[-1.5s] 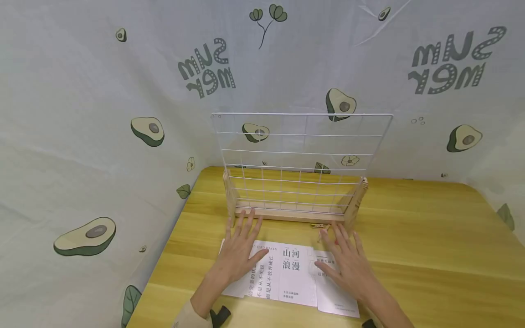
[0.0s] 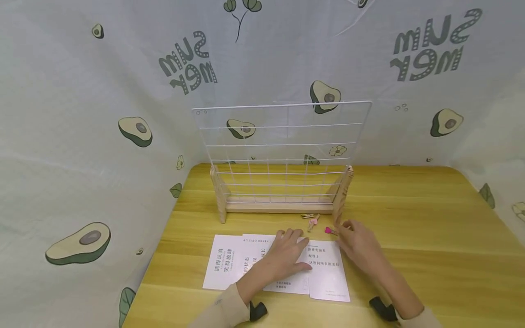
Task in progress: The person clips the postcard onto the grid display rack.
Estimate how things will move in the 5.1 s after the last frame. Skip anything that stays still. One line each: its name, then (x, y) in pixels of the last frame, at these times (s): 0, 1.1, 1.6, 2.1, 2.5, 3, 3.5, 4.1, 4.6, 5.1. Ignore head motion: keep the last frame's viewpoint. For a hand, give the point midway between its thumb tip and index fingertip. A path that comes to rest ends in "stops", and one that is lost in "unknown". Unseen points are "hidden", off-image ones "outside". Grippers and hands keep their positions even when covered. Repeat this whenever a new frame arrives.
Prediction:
white postcard with three lines of small text: (327, 271) (327, 271) (326, 271) (325, 269) (308, 251) (280, 226) (252, 201) (231, 164) (227, 147) (231, 142)
wooden clip with magenta heart: (331, 231) hidden hidden (340, 235) (335, 235) (323, 217) (306, 204) (295, 194) (284, 189) (280, 173)
left hand: (321, 256) (326, 258) (325, 251) (321, 244) (307, 227) (276, 206) (246, 183) (219, 145) (213, 126) (218, 119)
right hand: (346, 235) (339, 234) (349, 236) (350, 238) (348, 238) (334, 220) (320, 205) (307, 197) (296, 191) (293, 177)

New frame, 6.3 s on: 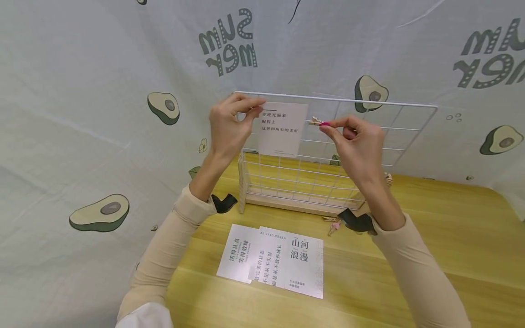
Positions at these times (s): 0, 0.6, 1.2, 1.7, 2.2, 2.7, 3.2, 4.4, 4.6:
left hand: (272, 102) (276, 100) (277, 99) (273, 102) (277, 138) (304, 211) (308, 239) (308, 246) (307, 246)
right hand: (333, 126) (328, 123) (328, 121) (335, 121) (350, 172) (353, 213) (347, 225) (348, 232) (346, 235)

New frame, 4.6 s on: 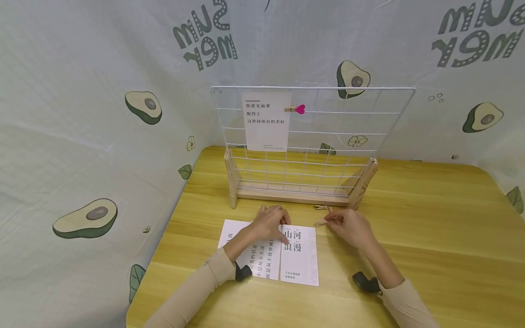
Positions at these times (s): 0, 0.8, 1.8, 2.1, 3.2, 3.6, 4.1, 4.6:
white postcard with four large characters: (299, 255) (298, 252) (297, 252) (296, 251) (299, 239) (304, 228) (315, 210) (324, 178)
wooden clip with light pink heart: (322, 223) (321, 229) (318, 237) (318, 236) (327, 227) (335, 218) (348, 200) (361, 179)
left hand: (299, 236) (297, 229) (294, 228) (295, 226) (298, 213) (302, 205) (311, 186) (320, 156)
right hand: (337, 222) (333, 228) (330, 237) (333, 239) (340, 228) (345, 221) (362, 204) (376, 183)

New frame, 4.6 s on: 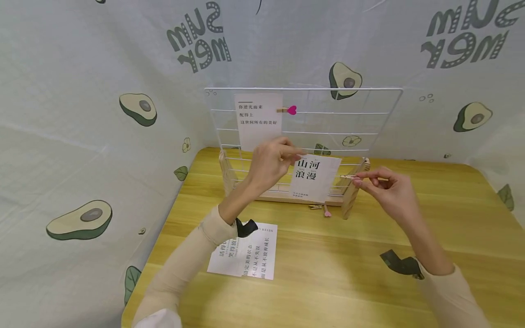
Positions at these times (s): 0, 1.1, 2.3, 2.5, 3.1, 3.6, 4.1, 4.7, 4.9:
white postcard with four large characters: (314, 178) (331, 123) stops
wooden clip with light pink heart: (352, 179) (374, 129) (368, 113) (368, 112) (368, 112) (372, 111) stops
left hand: (313, 156) (333, 97) (331, 94) (328, 94) (326, 96) (326, 108) (296, 162) (269, 205) (265, 216)
right hand: (367, 182) (394, 134) (389, 115) (389, 115) (389, 114) (392, 114) (375, 161) (342, 204) (339, 210)

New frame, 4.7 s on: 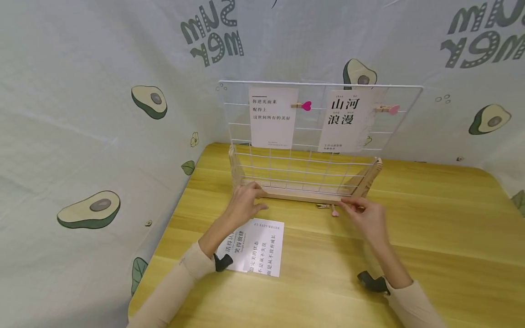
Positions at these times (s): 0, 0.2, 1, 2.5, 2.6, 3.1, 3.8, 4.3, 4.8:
white postcard with three long lines of text: (267, 248) (267, 248) (266, 247) (270, 224) (270, 224) (267, 225) (265, 203) (264, 182) (264, 176)
wooden clip with light pink heart: (335, 211) (335, 211) (332, 210) (324, 219) (325, 219) (323, 219) (323, 215) (321, 210) (313, 205)
left hand: (278, 203) (273, 214) (268, 230) (270, 212) (269, 213) (267, 214) (267, 190) (269, 171) (271, 166)
right hand: (352, 204) (349, 211) (344, 216) (339, 221) (339, 221) (340, 223) (337, 217) (333, 213) (324, 207)

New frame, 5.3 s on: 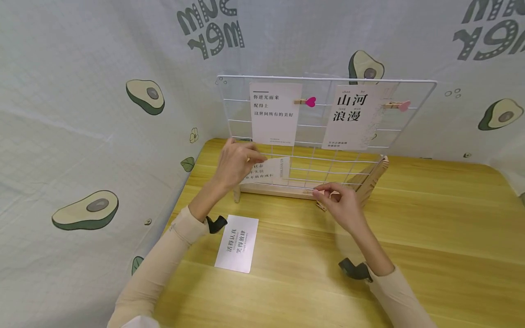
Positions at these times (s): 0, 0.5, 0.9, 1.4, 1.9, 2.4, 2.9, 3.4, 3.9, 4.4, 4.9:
wooden clip with light pink heart: (313, 190) (308, 169) (307, 159) (300, 157) (297, 157) stops
left hand: (274, 160) (279, 154) (279, 151) (280, 151) (279, 150) (279, 150) (277, 152) (266, 166) (262, 202) (247, 223) (259, 225)
right hand: (325, 193) (321, 171) (320, 162) (310, 159) (309, 157) (306, 155) (304, 153) (311, 158) (325, 190) (329, 207) (329, 214)

